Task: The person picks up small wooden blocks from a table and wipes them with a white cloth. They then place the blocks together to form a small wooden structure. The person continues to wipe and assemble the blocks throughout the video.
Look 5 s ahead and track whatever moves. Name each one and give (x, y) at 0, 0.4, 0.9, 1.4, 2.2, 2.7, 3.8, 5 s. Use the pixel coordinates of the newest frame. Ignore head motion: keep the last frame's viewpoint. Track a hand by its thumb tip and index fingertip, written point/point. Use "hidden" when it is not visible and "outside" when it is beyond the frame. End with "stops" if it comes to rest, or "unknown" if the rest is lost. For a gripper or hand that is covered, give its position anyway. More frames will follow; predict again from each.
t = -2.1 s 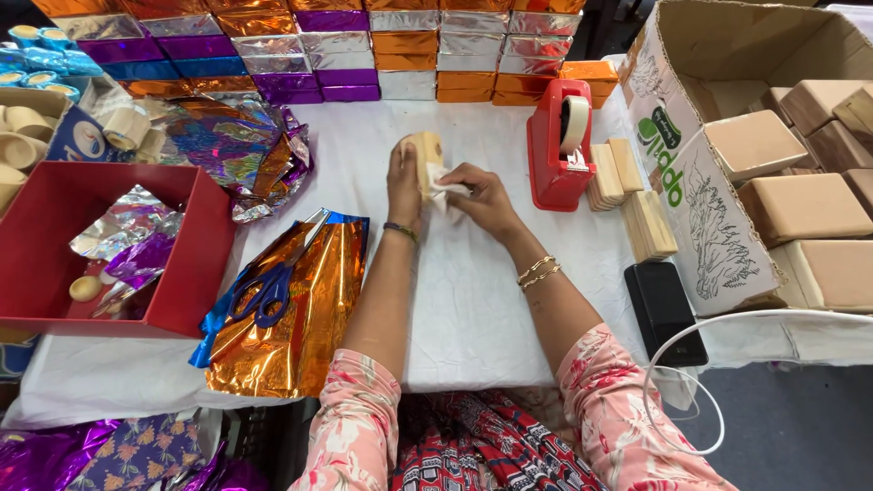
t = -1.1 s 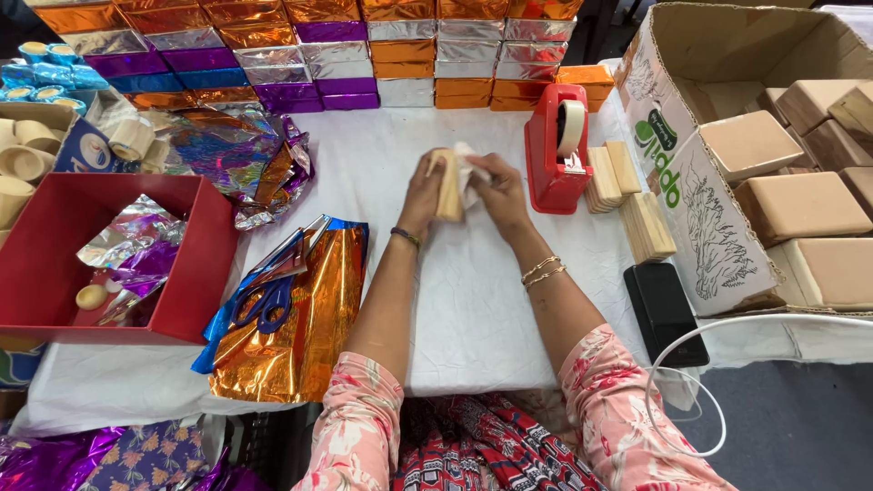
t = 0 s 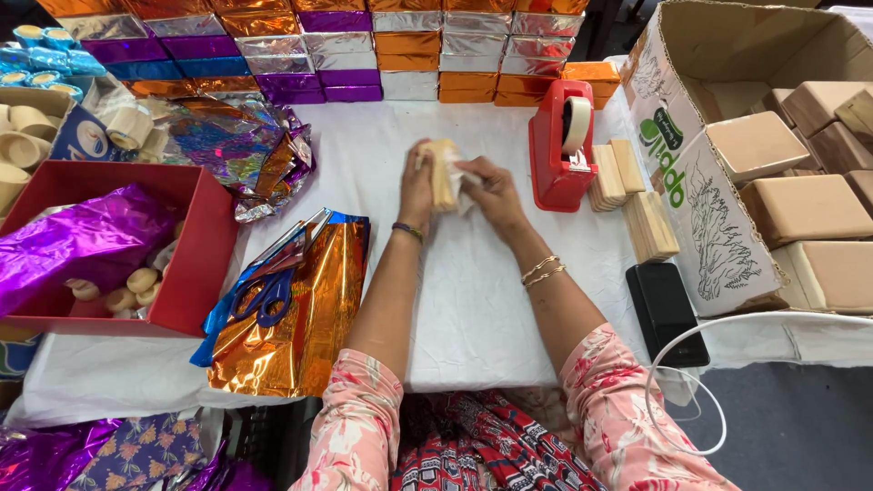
small wooden box with swivel lid: (442, 175) (453, 176) (439, 167) (454, 166) (440, 172) (433, 163) (445, 194) (420, 176)
white wiping cloth: (461, 180) (470, 162) (457, 179) (474, 164) (455, 172) (444, 190) (453, 164) (446, 191)
left hand: (431, 155)/(438, 144) (443, 154)/(447, 136) (426, 147)/(429, 131) (432, 148)/(436, 150) (419, 147)/(440, 143) (412, 142)/(433, 137) (428, 151)/(448, 152) (402, 154)/(396, 144)
right hand: (461, 184)/(453, 164) (472, 175)/(468, 154) (461, 185)/(453, 165) (476, 160)/(475, 144) (459, 183)/(453, 165) (449, 198)/(439, 181) (455, 182)/(450, 163) (443, 191)/(437, 177)

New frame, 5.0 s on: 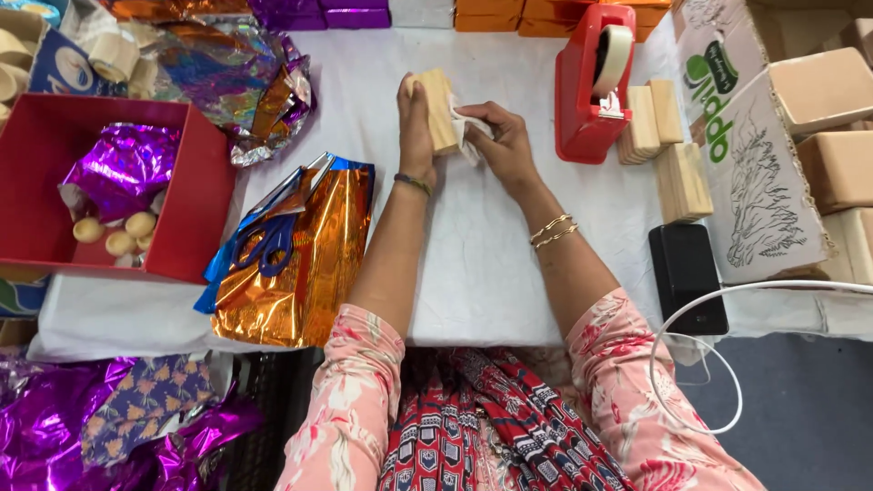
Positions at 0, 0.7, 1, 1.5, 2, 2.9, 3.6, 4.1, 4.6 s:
small wooden box with swivel lid: (438, 112) (460, 130) (444, 115) (450, 120) (456, 130) (455, 127) (446, 113) (431, 106) (434, 119)
white wiping cloth: (467, 131) (485, 107) (467, 126) (471, 140) (480, 123) (478, 124) (461, 133) (455, 140) (459, 126)
left hand: (419, 85)/(412, 73) (455, 98)/(444, 73) (425, 85)/(418, 63) (428, 91)/(437, 76) (446, 95)/(455, 79) (447, 91)/(460, 80) (439, 89)/(445, 86) (423, 83)/(434, 82) (419, 85)/(422, 79)
right hand: (464, 130)/(458, 114) (482, 110)/(481, 92) (464, 129)/(458, 112) (470, 145)/(460, 125) (480, 133)/(475, 114) (480, 133)/(474, 112) (465, 146)/(458, 126) (453, 148)/(443, 127) (466, 136)/(457, 116)

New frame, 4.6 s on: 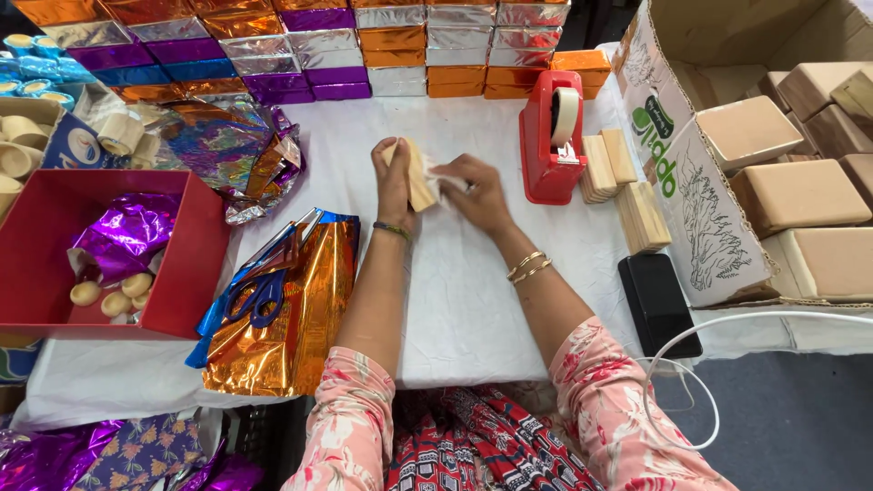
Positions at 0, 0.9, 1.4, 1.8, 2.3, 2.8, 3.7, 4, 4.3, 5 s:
small wooden box with swivel lid: (415, 175) (420, 172) (423, 169) (427, 164) (455, 162) (436, 157) (400, 147) (413, 177) (419, 172) (429, 173)
white wiping cloth: (436, 179) (438, 199) (439, 192) (434, 200) (469, 154) (469, 167) (441, 177) (475, 140) (430, 168) (447, 182)
left hand: (399, 146)/(402, 141) (396, 142)/(422, 144) (396, 141)/(429, 155) (402, 140)/(432, 157) (471, 160)/(450, 138) (415, 146)/(403, 140) (353, 152)/(380, 116) (391, 144)/(411, 151) (394, 137)/(424, 146) (439, 148)/(445, 143)
right hand: (443, 187)/(433, 171) (437, 204)/(425, 190) (438, 195)/(430, 180) (433, 199)/(428, 182) (468, 156)/(457, 148) (460, 160)/(485, 133) (431, 187)/(442, 137) (483, 142)/(492, 138) (431, 183)/(426, 167) (439, 179)/(432, 171)

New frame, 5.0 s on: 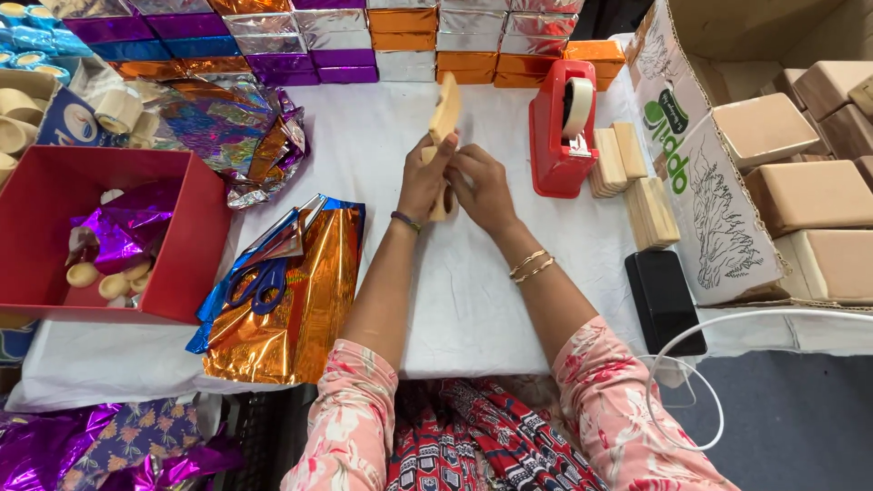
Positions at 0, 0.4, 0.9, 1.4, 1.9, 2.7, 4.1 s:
small wooden box with swivel lid: (441, 164) (429, 165) (414, 162) (439, 153) (418, 153) (433, 152) (452, 165)
white wiping cloth: (460, 173) (441, 170) (449, 153) (450, 199) (440, 206) (451, 181) (456, 154)
left hand: (453, 138)/(458, 133) (435, 131)/(444, 139) (394, 121)/(413, 126) (466, 154)/(440, 136) (435, 139)/(433, 143) (457, 144)/(437, 140) (434, 137)/(442, 139)
right hand: (451, 170)/(445, 161) (446, 175)/(432, 164) (461, 162)/(451, 157) (441, 193)/(430, 188) (434, 195)/(424, 187) (444, 181)/(429, 153) (454, 151)/(444, 158)

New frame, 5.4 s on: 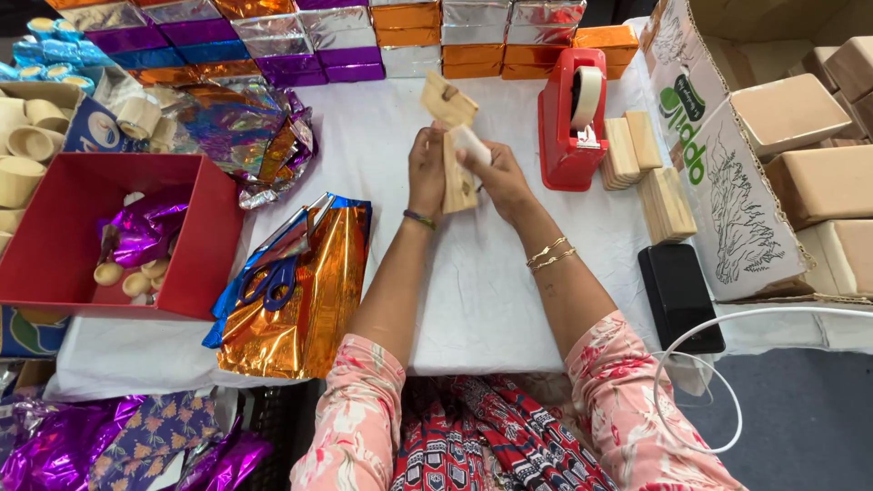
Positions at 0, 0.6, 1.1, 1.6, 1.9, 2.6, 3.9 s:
small wooden box with swivel lid: (457, 161) (435, 133) (446, 113) (440, 152) (423, 142) (476, 133) (472, 111)
white wiping cloth: (472, 146) (462, 149) (449, 150) (459, 147) (445, 162) (497, 122) (512, 117)
left hand: (433, 128)/(449, 134) (429, 129)/(440, 135) (434, 129)/(450, 133) (422, 137)/(431, 145) (404, 129)/(418, 134) (465, 123)/(481, 138) (508, 152)/(497, 106)
right hand: (458, 154)/(452, 155) (456, 162)/(463, 130) (447, 165)/(446, 144) (447, 152)/(454, 135) (438, 177)/(435, 162) (482, 128)/(487, 111) (503, 119)/(502, 104)

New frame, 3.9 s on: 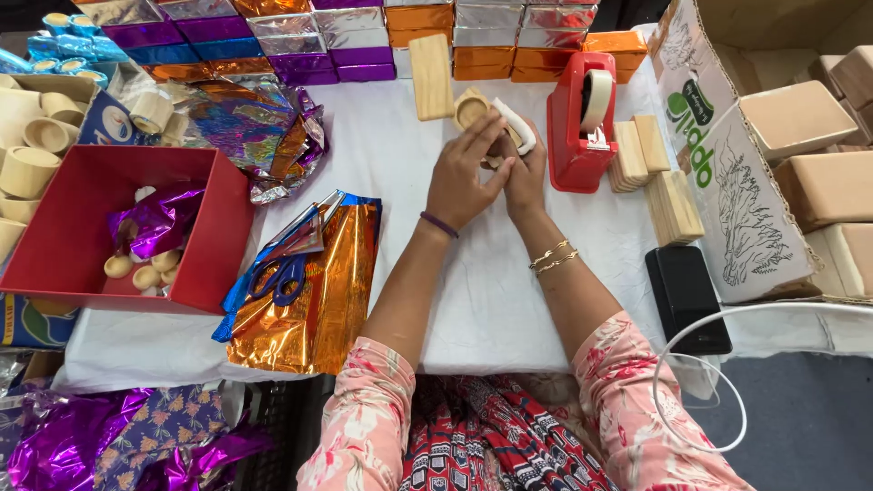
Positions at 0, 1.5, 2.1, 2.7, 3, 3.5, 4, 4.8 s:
small wooden box with swivel lid: (475, 120) (426, 157) (455, 159) (502, 144) (486, 148) (445, 145) (427, 142) (440, 145)
white wiping cloth: (514, 127) (463, 151) (502, 132) (537, 119) (524, 126) (508, 132) (465, 142) (478, 143)
left hand: (511, 163)/(501, 116) (471, 152)/(454, 122) (486, 168)/(480, 125) (516, 182)/(449, 100) (463, 156)/(465, 144) (445, 142)/(449, 128) (419, 135)/(430, 125) (447, 138)/(449, 133)
right hand: (505, 129)/(504, 114) (463, 165)/(461, 133) (479, 146)/(496, 114) (558, 113)/(522, 125) (543, 119)/(508, 129) (494, 137)/(490, 135) (457, 147)/(466, 131) (475, 148)/(476, 130)

